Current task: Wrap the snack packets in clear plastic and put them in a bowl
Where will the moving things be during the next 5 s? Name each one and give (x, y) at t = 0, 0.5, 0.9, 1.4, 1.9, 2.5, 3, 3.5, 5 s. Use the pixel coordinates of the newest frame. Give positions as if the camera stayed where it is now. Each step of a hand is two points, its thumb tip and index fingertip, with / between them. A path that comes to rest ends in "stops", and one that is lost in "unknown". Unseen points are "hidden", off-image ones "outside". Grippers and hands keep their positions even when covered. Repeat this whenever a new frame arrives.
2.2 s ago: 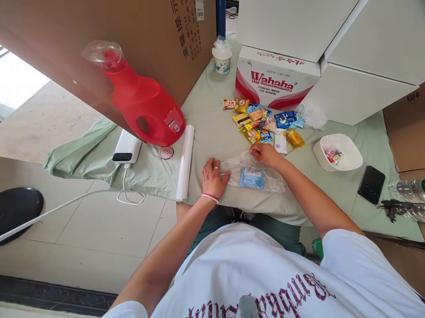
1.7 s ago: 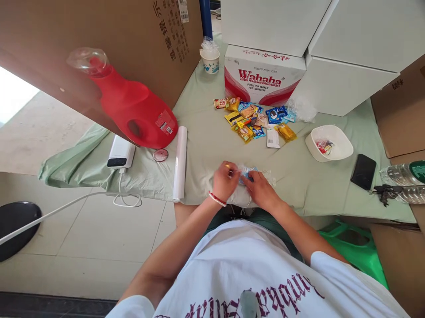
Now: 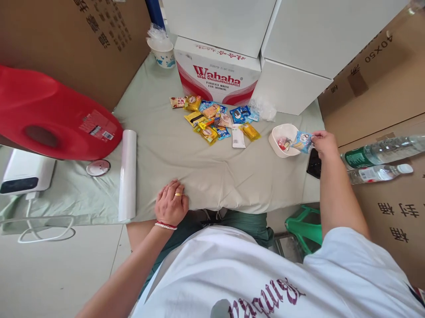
light blue snack packet: (260, 155) (290, 142) (289, 141) (287, 139) (285, 136) (287, 130) (289, 132) stops
clear plastic wrap sheet: (264, 154) (290, 142) (289, 141) (287, 139) (285, 136) (287, 130) (289, 132) stops
clear plastic wrap sheet: hidden hidden hidden hidden (223, 185) (190, 213) (202, 208) (221, 202) (200, 198)
left hand: (183, 195)/(187, 186) (183, 196)/(186, 186) (183, 196)/(186, 186) (179, 200)/(180, 194) (216, 192)/(217, 190) (186, 216)/(183, 218) (190, 210)/(190, 213) (219, 204)/(212, 210) (195, 191)/(194, 199)

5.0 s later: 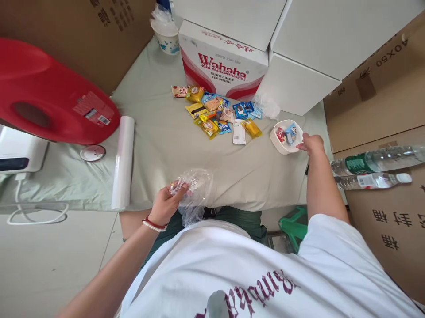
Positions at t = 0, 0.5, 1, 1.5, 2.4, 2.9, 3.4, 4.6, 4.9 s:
light blue snack packet: (291, 133) (282, 131) (282, 134) (289, 137) stops
clear plastic wrap sheet: (291, 133) (282, 131) (282, 134) (289, 137) stops
clear plastic wrap sheet: (195, 192) (195, 193) (197, 193) (193, 181) (205, 181) (196, 190) (198, 177) (212, 175) (212, 175)
left hand: (191, 185)/(189, 193) (190, 187)/(189, 196) (189, 186)/(191, 196) (185, 174)/(200, 176) (183, 169)/(171, 168) (178, 170)/(178, 175) (172, 165)/(173, 168) (193, 186)/(189, 164) (194, 188)/(186, 163)
right hand: (300, 133)/(300, 137) (283, 128)/(286, 128) (290, 130)/(289, 134) (239, 163)/(237, 157) (226, 174)/(224, 171) (213, 190)/(209, 188) (217, 176)/(220, 174) (214, 135)/(219, 128) (215, 126)/(216, 123)

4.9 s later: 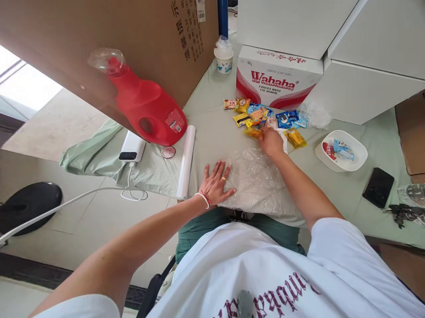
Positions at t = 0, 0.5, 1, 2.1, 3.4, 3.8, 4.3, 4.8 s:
yellow snack packet: (253, 133) (251, 171) (246, 169) (253, 172) (245, 170) (247, 170) (252, 170) (251, 171)
clear plastic wrap sheet: (256, 179) (256, 179) (256, 179) (248, 168) (244, 170) (252, 171) (257, 173) (257, 174)
left hand: (235, 190)/(231, 166) (233, 183)/(228, 163) (234, 184)/(228, 163) (223, 171)/(223, 175) (220, 148)/(221, 150) (237, 168)/(237, 167) (255, 182)/(259, 173) (251, 183)/(257, 172)
right hand: (259, 134)/(260, 131) (256, 170)/(257, 165) (252, 172)/(246, 168) (272, 170)/(268, 171) (247, 183)/(239, 177) (248, 182)/(240, 177) (270, 172)/(277, 165) (275, 172)/(275, 172)

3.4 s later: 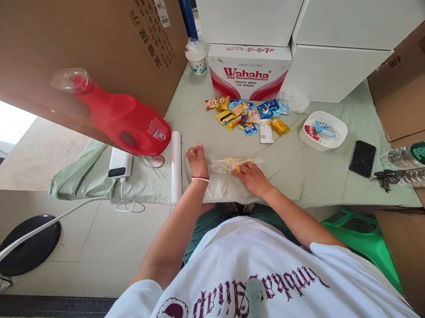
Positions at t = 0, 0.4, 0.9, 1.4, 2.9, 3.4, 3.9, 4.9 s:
yellow snack packet: (235, 165) (237, 164) (241, 164) (241, 165) hidden (320, 138) (323, 138) (330, 138)
clear plastic wrap sheet: (232, 165) (241, 165) (246, 165) (247, 166) hidden (320, 138) (323, 138) (330, 138)
crumpled clear plastic wrap: (294, 101) (294, 101) (294, 101) (294, 101) (294, 101) (294, 101) (290, 98) (289, 160)
left hand: (207, 148)/(209, 150) (227, 164)/(227, 163) (246, 174)/(249, 165) (243, 177)/(248, 165) (214, 181)/(217, 177) (213, 181)/(217, 177) (213, 182)/(217, 178) (234, 173)/(235, 171)
right hand: (239, 177)/(231, 172) (240, 176)/(232, 172) (259, 162)/(265, 155) (263, 162)/(264, 162) unknown

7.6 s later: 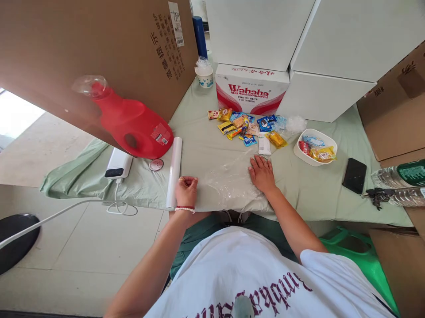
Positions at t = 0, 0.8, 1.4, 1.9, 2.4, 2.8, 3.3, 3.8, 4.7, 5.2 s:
orange cracker packet: (238, 122) (238, 122) (250, 110) (241, 179) (240, 173) (240, 173) (240, 173) (239, 171) (238, 169) (231, 168)
clear plastic wrap sheet: (231, 179) (241, 176) (241, 176) (241, 176) (241, 176) (243, 177) (242, 170) (236, 168) (249, 171) (231, 168)
left hand: (200, 176)/(194, 179) (228, 182)/(225, 166) (227, 181)/(224, 167) (227, 181)/(220, 164) (214, 184)/(218, 171) (224, 192)/(223, 178) (217, 164)/(218, 165) (221, 165)/(218, 160) (241, 183)/(245, 171) (227, 185)/(232, 180)
right hand: (251, 167)/(250, 158) (250, 125)/(248, 125) (247, 115)/(252, 110) (241, 185)/(239, 172) (246, 187)/(245, 172) (262, 189)/(258, 189) (264, 156)/(265, 159) (238, 166)/(232, 166) (262, 176)/(265, 167) (230, 169)/(231, 167)

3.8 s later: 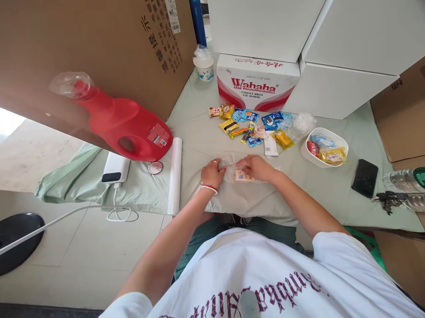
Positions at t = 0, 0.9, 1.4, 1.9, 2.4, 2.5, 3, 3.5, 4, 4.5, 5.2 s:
orange cracker packet: (244, 175) (242, 173) (235, 172) (288, 149) (309, 143) (310, 143) (313, 145) (313, 146) (313, 147) stops
clear plastic wrap sheet: (240, 171) (254, 175) (235, 172) (288, 149) (309, 143) (310, 143) (313, 145) (313, 146) (313, 147) stops
crumpled clear plastic wrap: (303, 124) (303, 124) (303, 124) (303, 124) (303, 124) (303, 124) (303, 124) (303, 124) (293, 118) (265, 188) (241, 200)
left hand: (224, 167)/(221, 161) (245, 187)/(249, 174) (231, 190)/(236, 184) (215, 188)/(218, 186) (214, 188)/(217, 187) (214, 188)/(217, 187) (214, 188)/(218, 186) (214, 188)/(217, 187) (215, 189)/(218, 189) (243, 189)/(246, 186) (222, 197)/(221, 199)
right hand: (243, 169)/(235, 168) (267, 179)/(270, 169) (234, 173)/(235, 170) (297, 151)/(294, 144) (316, 141)/(316, 141) (321, 142)/(321, 140) (326, 154)/(323, 153) (310, 141)/(307, 136) (297, 123)/(295, 124) (271, 195)/(272, 193) (251, 194)/(252, 180)

